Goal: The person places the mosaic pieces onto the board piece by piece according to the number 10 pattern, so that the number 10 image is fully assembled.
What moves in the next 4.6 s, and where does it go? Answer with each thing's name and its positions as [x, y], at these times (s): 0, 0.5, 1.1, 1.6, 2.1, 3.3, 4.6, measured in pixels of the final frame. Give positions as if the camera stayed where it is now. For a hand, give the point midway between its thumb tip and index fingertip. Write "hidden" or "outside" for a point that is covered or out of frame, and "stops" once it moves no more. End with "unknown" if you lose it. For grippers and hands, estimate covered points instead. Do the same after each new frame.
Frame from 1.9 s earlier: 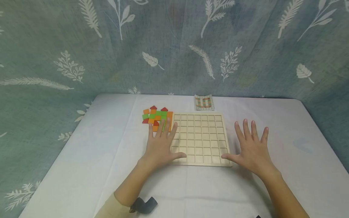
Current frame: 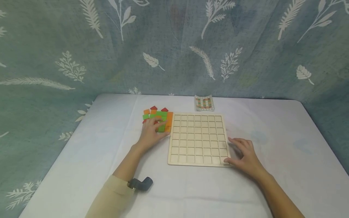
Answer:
orange square tile: [168, 130] [168, 129] [168, 129] [168, 128] [174, 124] [178, 123] [178, 123]
left hand: [162, 128] [162, 129] [162, 129] [162, 127] [168, 122] [163, 123] [155, 130]
right hand: [220, 150] [220, 154] stops

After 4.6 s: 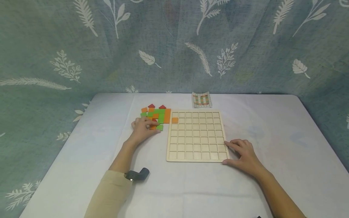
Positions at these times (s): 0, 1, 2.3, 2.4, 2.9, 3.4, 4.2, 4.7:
green square tile: [160, 128] [178, 121] [182, 120] stops
orange square tile: [153, 128] hidden hidden hidden hidden [153, 127] [156, 129] [167, 127]
left hand: [153, 128] [172, 121] [170, 120] [168, 120] [155, 124] [146, 126] [149, 128] [160, 126]

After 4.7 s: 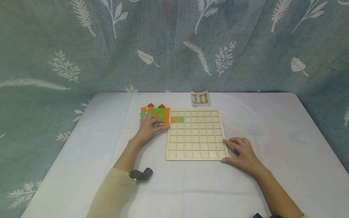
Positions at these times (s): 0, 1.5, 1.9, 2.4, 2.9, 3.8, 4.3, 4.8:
orange square tile: [166, 126] [181, 125] stops
green square tile: [160, 120] [160, 120] [160, 120] [160, 120] [160, 120] [160, 125] [165, 127] [174, 129]
left hand: [159, 126] [173, 124] [172, 124] [160, 121] [154, 120] [154, 125] [159, 127] [168, 130]

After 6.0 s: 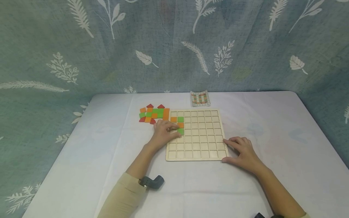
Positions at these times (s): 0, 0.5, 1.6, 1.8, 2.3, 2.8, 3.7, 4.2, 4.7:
orange square tile: [166, 119] hidden [165, 121] [165, 122] [163, 125] [164, 130] [178, 139] [181, 139] [181, 139]
left hand: [174, 131] [166, 124] [158, 120] [158, 121] [155, 126] [157, 131] [170, 139] [173, 139] [169, 134]

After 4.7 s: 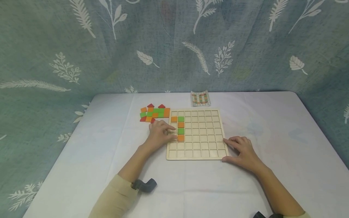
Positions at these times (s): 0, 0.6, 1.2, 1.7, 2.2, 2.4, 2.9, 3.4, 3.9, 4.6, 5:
green square tile: [161, 115] [161, 115] [160, 115] [161, 116] [160, 119] [160, 120] [160, 123] [164, 127] [177, 138] [181, 145] [181, 145]
left hand: [170, 133] [158, 118] [155, 115] [155, 116] [155, 118] [155, 120] [154, 123] [158, 128] [171, 140] [175, 146] [174, 145]

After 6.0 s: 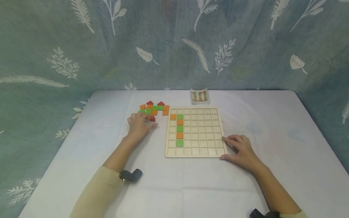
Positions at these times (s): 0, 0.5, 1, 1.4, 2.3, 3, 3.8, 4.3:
red pointed tile: [152, 119] [154, 120] [158, 120] [158, 120] [163, 123] [177, 129] [196, 143] [196, 143]
left hand: [149, 121] [149, 119] [151, 120] [150, 119] [160, 123] [174, 130] [193, 144] [193, 143]

